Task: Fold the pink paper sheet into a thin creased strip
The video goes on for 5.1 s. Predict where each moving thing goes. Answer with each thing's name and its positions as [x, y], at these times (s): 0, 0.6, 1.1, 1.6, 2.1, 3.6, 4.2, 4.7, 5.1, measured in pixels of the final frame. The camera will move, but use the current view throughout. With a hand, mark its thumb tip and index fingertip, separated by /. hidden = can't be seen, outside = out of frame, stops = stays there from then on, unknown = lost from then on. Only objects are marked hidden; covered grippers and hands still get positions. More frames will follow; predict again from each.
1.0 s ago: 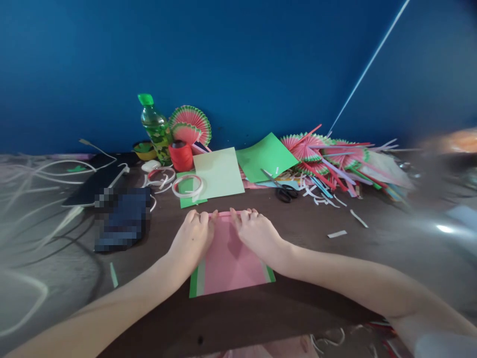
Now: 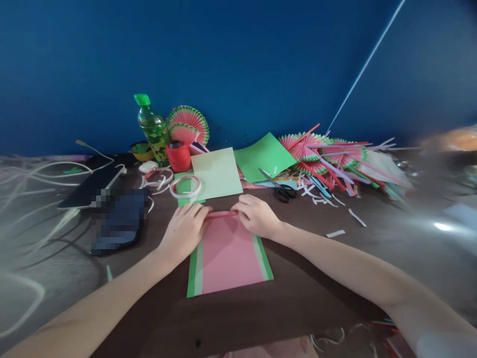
pink paper sheet with green borders: [228, 252] [230, 243] [229, 239] [219, 181] [225, 196] [224, 201] stops
left hand: [208, 218]/[210, 212] [206, 209]/[210, 206] [204, 205]/[208, 207] [186, 199]/[197, 194] [211, 214]/[210, 216] [212, 224]/[208, 224] [213, 224]/[208, 224] [212, 224]/[217, 219] [208, 223]/[227, 219]
right hand: [238, 210]/[233, 213] [237, 204]/[234, 205] [239, 202]/[230, 202] [250, 188]/[235, 187] [245, 212]/[243, 211] [247, 217]/[250, 216] stops

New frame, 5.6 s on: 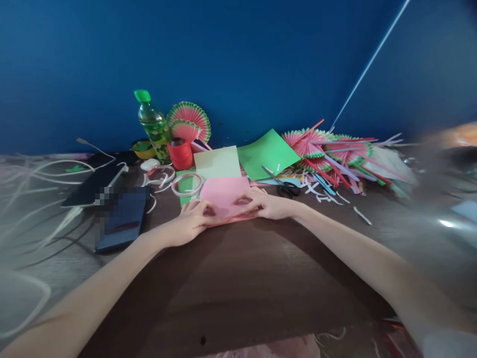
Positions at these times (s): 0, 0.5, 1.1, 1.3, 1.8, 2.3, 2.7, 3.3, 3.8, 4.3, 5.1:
pink paper sheet with green borders: [226, 200] [226, 199] [222, 193] [226, 211] [227, 241] [226, 241] [228, 241] [230, 244] stops
left hand: [207, 222]/[230, 221] [213, 226]/[229, 220] [203, 207]/[205, 209] [197, 195]/[197, 204] [203, 208]/[200, 213] [199, 211]/[200, 213] [197, 211]/[199, 216] [196, 218]/[201, 223] [202, 228]/[214, 217] [206, 225]/[215, 220] [218, 215]/[212, 217]
right hand: [248, 215]/[233, 217] [249, 215]/[235, 221] [244, 205]/[232, 205] [243, 193]/[234, 193] [242, 207]/[240, 207] [249, 206]/[244, 209] [253, 206]/[246, 210] [250, 208]/[248, 214] [251, 221]/[241, 212] [242, 224]/[242, 225] [238, 213]/[239, 215]

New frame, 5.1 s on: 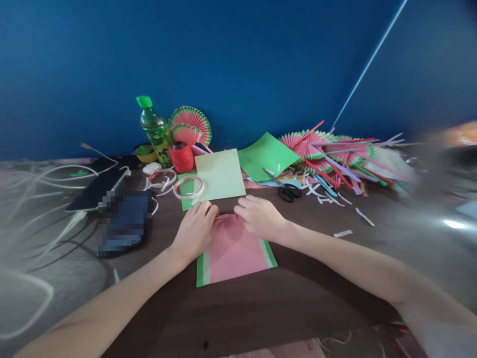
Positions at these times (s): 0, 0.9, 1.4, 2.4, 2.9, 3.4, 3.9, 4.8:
pink paper sheet with green borders: [233, 249] [238, 246] [232, 234] [224, 196] [225, 200] stops
left hand: [220, 218]/[214, 220] [216, 216]/[214, 220] [208, 210]/[214, 204] [212, 214]/[214, 214] [210, 213]/[212, 215] [210, 218]/[208, 221] [211, 218]/[209, 220] [204, 219]/[228, 221]
right hand: [240, 215]/[241, 217] [239, 209]/[237, 211] [243, 202]/[238, 204] [243, 208]/[242, 209] [244, 209]/[243, 210] [245, 211]/[246, 210] [249, 212]/[249, 212] [249, 213]/[238, 218]

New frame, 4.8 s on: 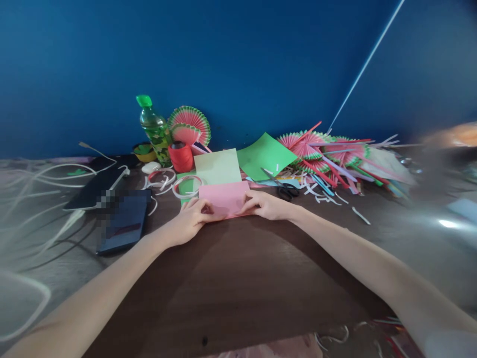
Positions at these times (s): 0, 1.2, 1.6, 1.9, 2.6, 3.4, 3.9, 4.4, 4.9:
pink paper sheet with green borders: [224, 200] [226, 210] [232, 231] stops
left hand: [203, 217]/[226, 219] [203, 195]/[204, 202] [210, 209]/[208, 214] [207, 211]/[207, 213] [206, 212]/[205, 216] [197, 219]/[208, 219] [202, 227]/[207, 227] [212, 226]/[219, 213] [220, 228]/[227, 211]
right hand: [247, 212]/[236, 216] [242, 198]/[241, 199] [245, 206]/[241, 204] [247, 207]/[243, 208] [253, 203]/[247, 211] [252, 207]/[251, 213] [255, 215]/[248, 215] [248, 218]/[243, 213] [245, 219]/[233, 209]

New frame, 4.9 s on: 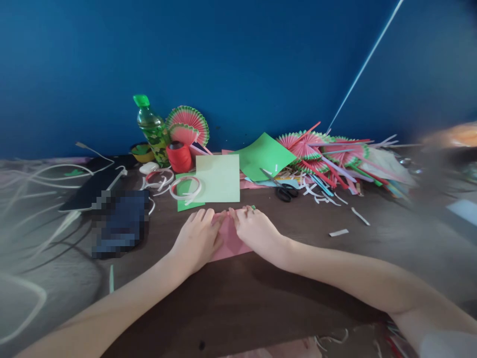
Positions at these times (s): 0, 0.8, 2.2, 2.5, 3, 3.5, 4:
pink paper sheet with green borders: [229, 237] [225, 238] [219, 202] [220, 205] stops
left hand: [218, 230]/[225, 213] [206, 218]/[220, 210] [208, 212]/[209, 215] [206, 212]/[207, 215] [205, 216]/[205, 218] [206, 217]/[209, 217] [200, 217]/[222, 217]
right hand: [243, 221]/[231, 210] [231, 214]/[228, 211] [236, 209]/[234, 211] [237, 210]/[236, 212] stops

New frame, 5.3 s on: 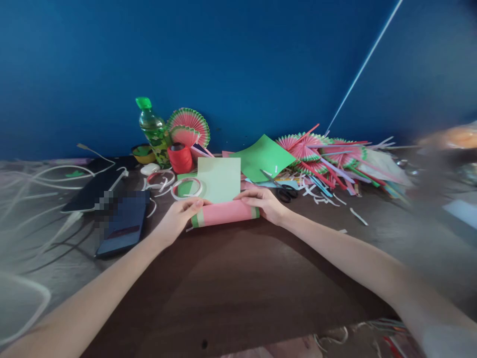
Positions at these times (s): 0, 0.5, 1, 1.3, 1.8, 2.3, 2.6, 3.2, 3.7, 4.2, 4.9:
pink paper sheet with green borders: [225, 214] [226, 226] [226, 225] [226, 225] [226, 226] [226, 226] [226, 226] [226, 227] [223, 213] [223, 204] [223, 207]
left hand: [205, 201]/[210, 208] [206, 211]/[208, 210] [202, 212]/[206, 208] [200, 212]/[203, 216] [198, 223]/[204, 223] [207, 222]/[217, 213] [213, 220]/[218, 214] [208, 218]/[220, 210] [202, 210]/[211, 204] [211, 219]/[212, 214] [209, 212]/[206, 215]
right hand: [241, 201]/[236, 200] [244, 206]/[236, 206] [248, 207]/[240, 209] [251, 206]/[245, 210] [248, 216]/[245, 219] [243, 218]/[232, 209] [240, 216]/[232, 212] [235, 211]/[228, 204] [244, 205]/[229, 202] [242, 209]/[233, 211] [238, 209]/[236, 211]

